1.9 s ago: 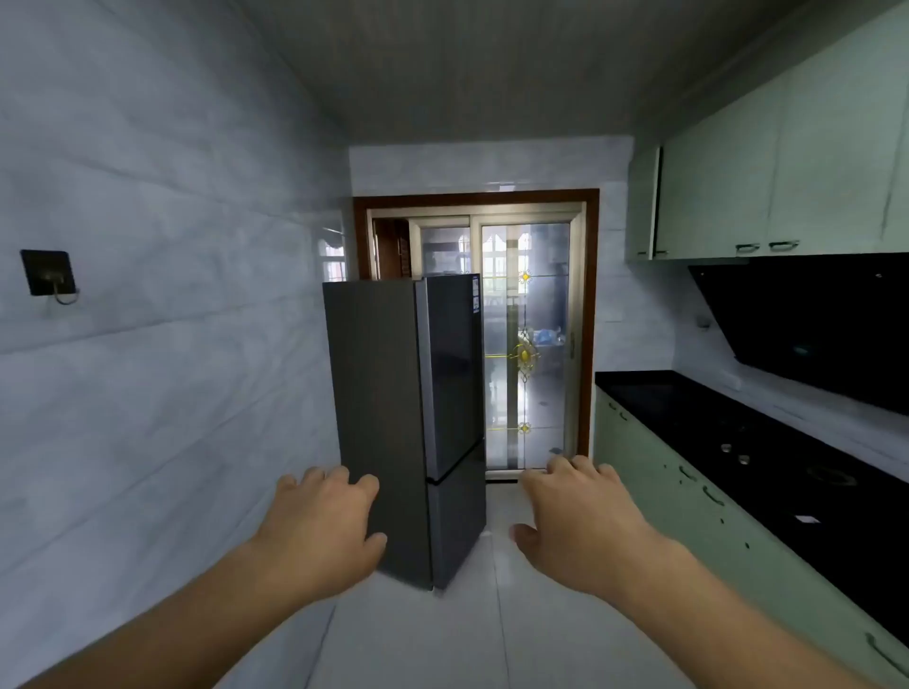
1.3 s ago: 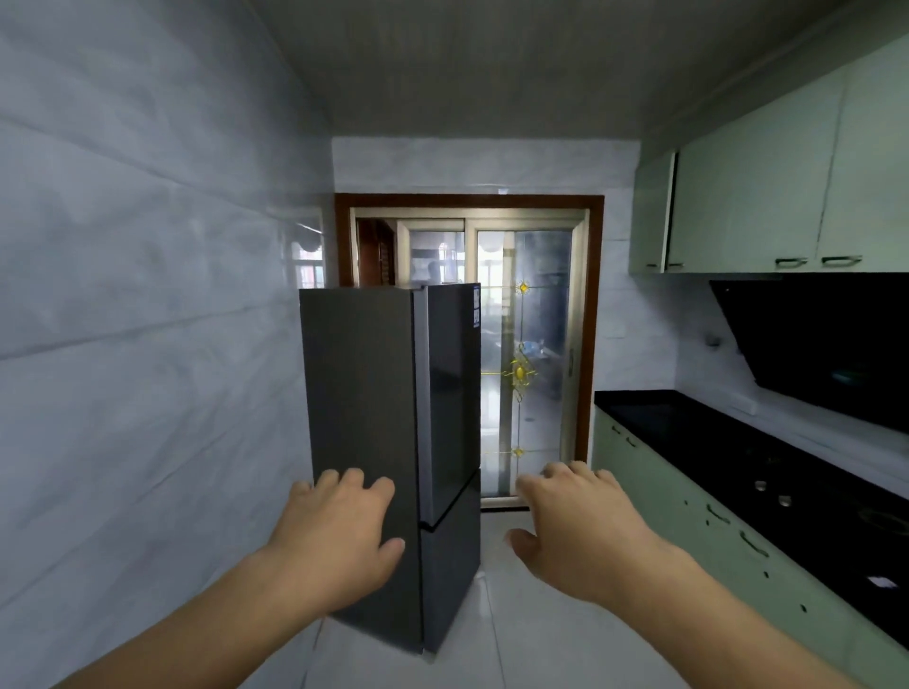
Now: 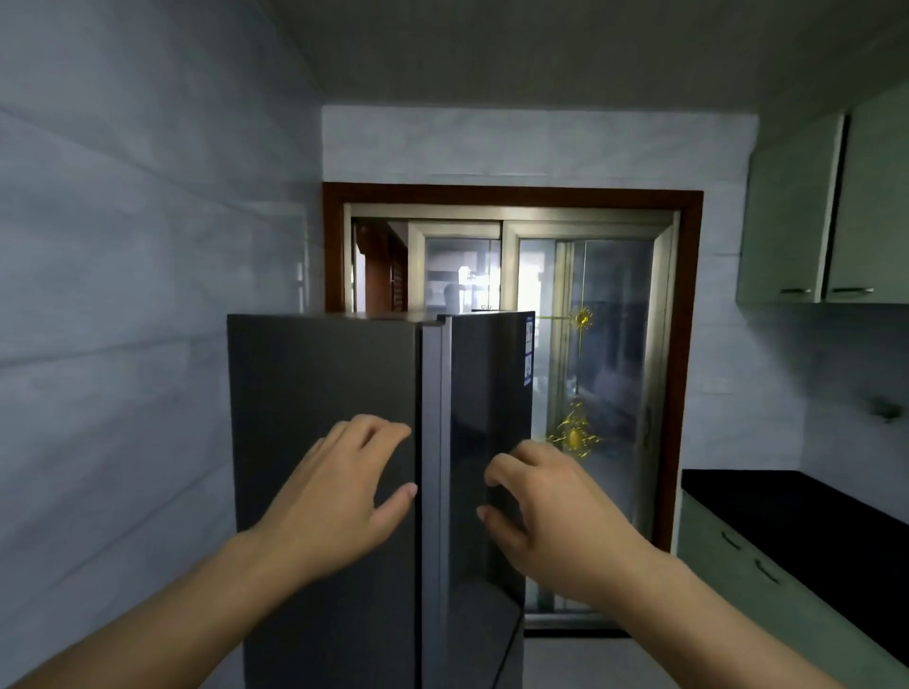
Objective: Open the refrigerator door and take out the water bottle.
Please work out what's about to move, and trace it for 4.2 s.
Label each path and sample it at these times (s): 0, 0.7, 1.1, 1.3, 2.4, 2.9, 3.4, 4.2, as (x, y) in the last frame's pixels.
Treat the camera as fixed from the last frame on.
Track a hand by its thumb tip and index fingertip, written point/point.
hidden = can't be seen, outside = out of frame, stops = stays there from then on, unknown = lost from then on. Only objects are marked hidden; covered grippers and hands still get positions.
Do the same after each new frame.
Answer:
gray upper refrigerator door: (480, 483) (485, 450) (482, 457) (500, 469) (633, 443) (612, 428) (607, 421) (535, 393)
left hand: (421, 483)/(415, 421) (417, 352)/(415, 318) (419, 357)/(416, 322) (420, 355)/(415, 324) (432, 343)/(420, 322) (437, 337)/(418, 321) (438, 342)/(435, 320) (434, 332)/(422, 320)
right hand: (475, 505)/(479, 484) (417, 412)/(420, 410) (417, 416)/(429, 419) (442, 416)/(456, 422) (540, 393)/(554, 385) (539, 399)/(553, 393) (550, 383)/(569, 385) (447, 423)/(453, 412)

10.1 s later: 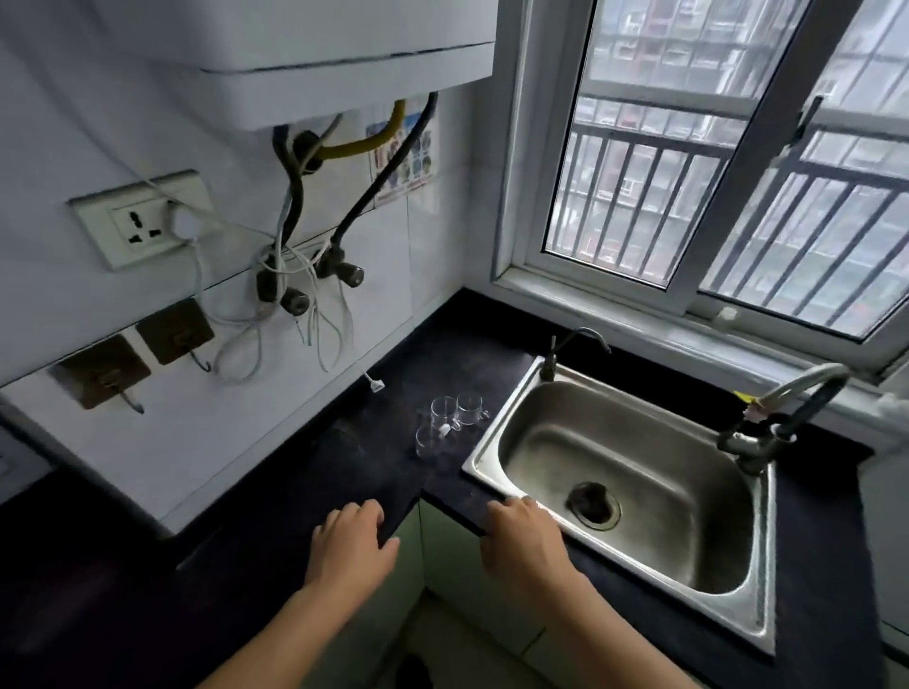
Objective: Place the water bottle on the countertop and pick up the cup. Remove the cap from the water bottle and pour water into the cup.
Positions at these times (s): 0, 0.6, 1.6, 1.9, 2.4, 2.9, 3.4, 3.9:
small clear cup with handle: (429, 440) (427, 440) (350, 540) outside outside outside outside outside
left hand: (401, 530)/(384, 517) (445, 458)/(417, 429) (372, 550)/(345, 526) outside outside outside outside outside
right hand: (491, 537)/(493, 532) (506, 471)/(512, 466) (352, 508)/(355, 529) (202, 678)/outside outside outside outside outside

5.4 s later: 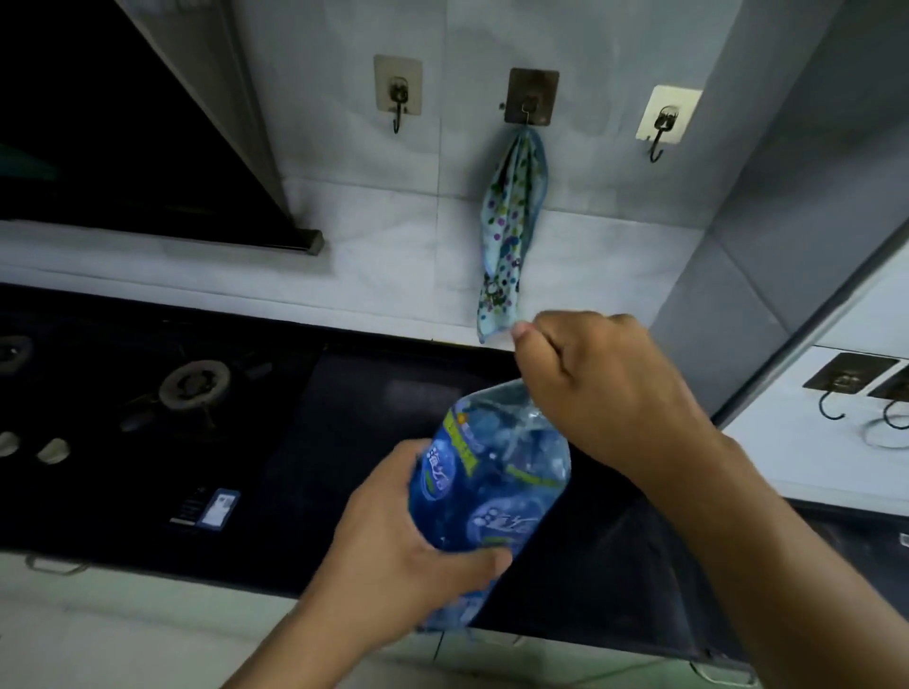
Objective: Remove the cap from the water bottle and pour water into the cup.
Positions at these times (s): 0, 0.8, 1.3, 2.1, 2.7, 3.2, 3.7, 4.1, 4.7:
blue plastic water bottle: (480, 497) (475, 561) (477, 558) (472, 556) (463, 548) (415, 585) (406, 606) (399, 621) (403, 627)
light blue bottle cap: hidden (559, 431) (552, 451) (554, 455) (561, 462) (567, 559) (570, 559) stops
left hand: (500, 572)/(476, 471) (479, 643)/(484, 512) (490, 636)/(476, 514) (501, 621)/(471, 522) (496, 600)/(458, 517) (441, 636)/(414, 573) (428, 653)/(404, 617) (417, 662)/(380, 618) (419, 665)/(380, 617)
right hand: (519, 322)/(562, 373) (524, 427)/(530, 447) (530, 452)/(530, 433) (549, 471)/(535, 450) (551, 474)/(547, 454) (563, 563)/(559, 539) (564, 559)/(569, 562) (565, 556)/(570, 557) (556, 585)/(561, 553)

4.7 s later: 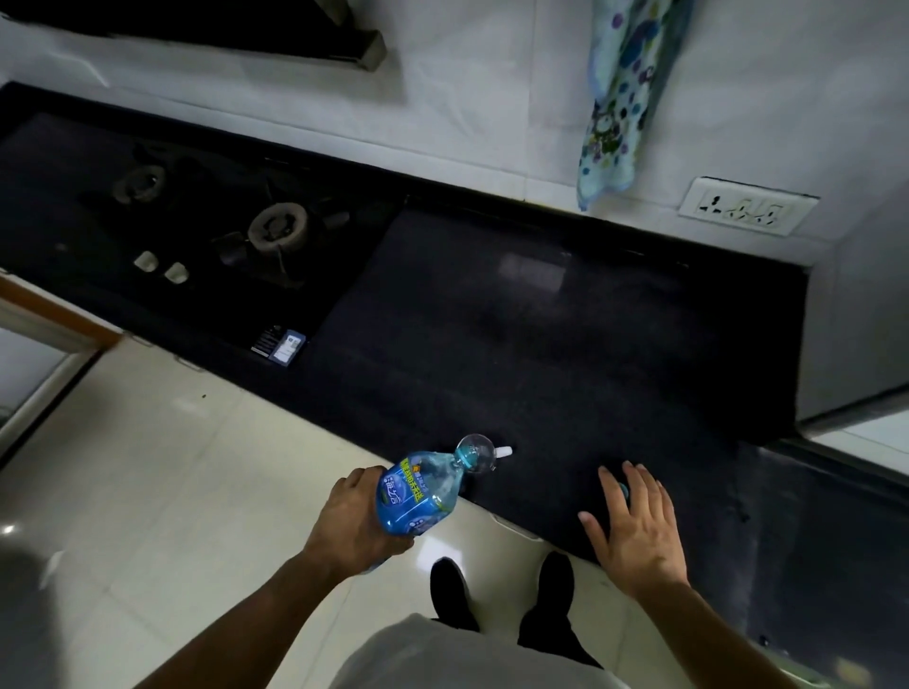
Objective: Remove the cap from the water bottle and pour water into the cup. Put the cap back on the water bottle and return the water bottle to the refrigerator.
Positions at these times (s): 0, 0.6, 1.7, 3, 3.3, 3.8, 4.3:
blue plastic water bottle: (418, 494) (416, 496) (440, 476) (574, 418) (616, 419) (633, 424) (592, 387)
light blue bottle cap: (623, 492) (623, 492) (501, 410) hidden hidden (777, 349) (668, 268)
left hand: (416, 534)/(394, 481) (416, 537)/(391, 481) (445, 528)/(422, 466) (571, 482)/(548, 411) (597, 485)/(586, 389) (622, 494)/(609, 391) (612, 457)/(565, 360)
right hand: (588, 510)/(611, 478) (589, 503)/(611, 478) (494, 414)/(495, 402) (648, 344)/(703, 380) (722, 310)/(757, 375) (726, 319)/(788, 378) (745, 286)/(637, 335)

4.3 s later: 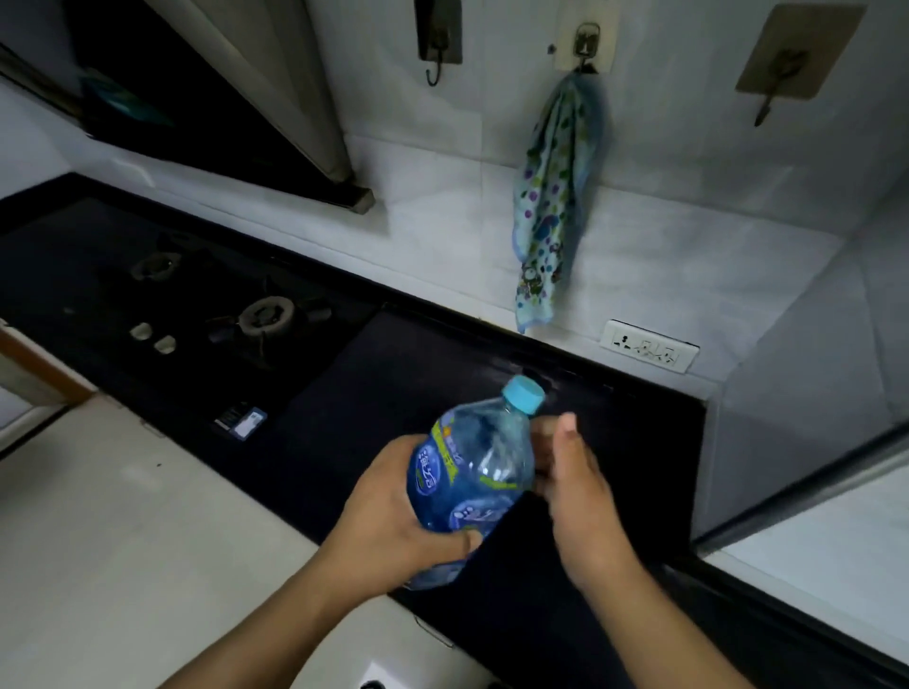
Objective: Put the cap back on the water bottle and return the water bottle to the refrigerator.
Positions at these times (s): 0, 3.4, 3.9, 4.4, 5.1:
blue plastic water bottle: (467, 480) hidden outside stops

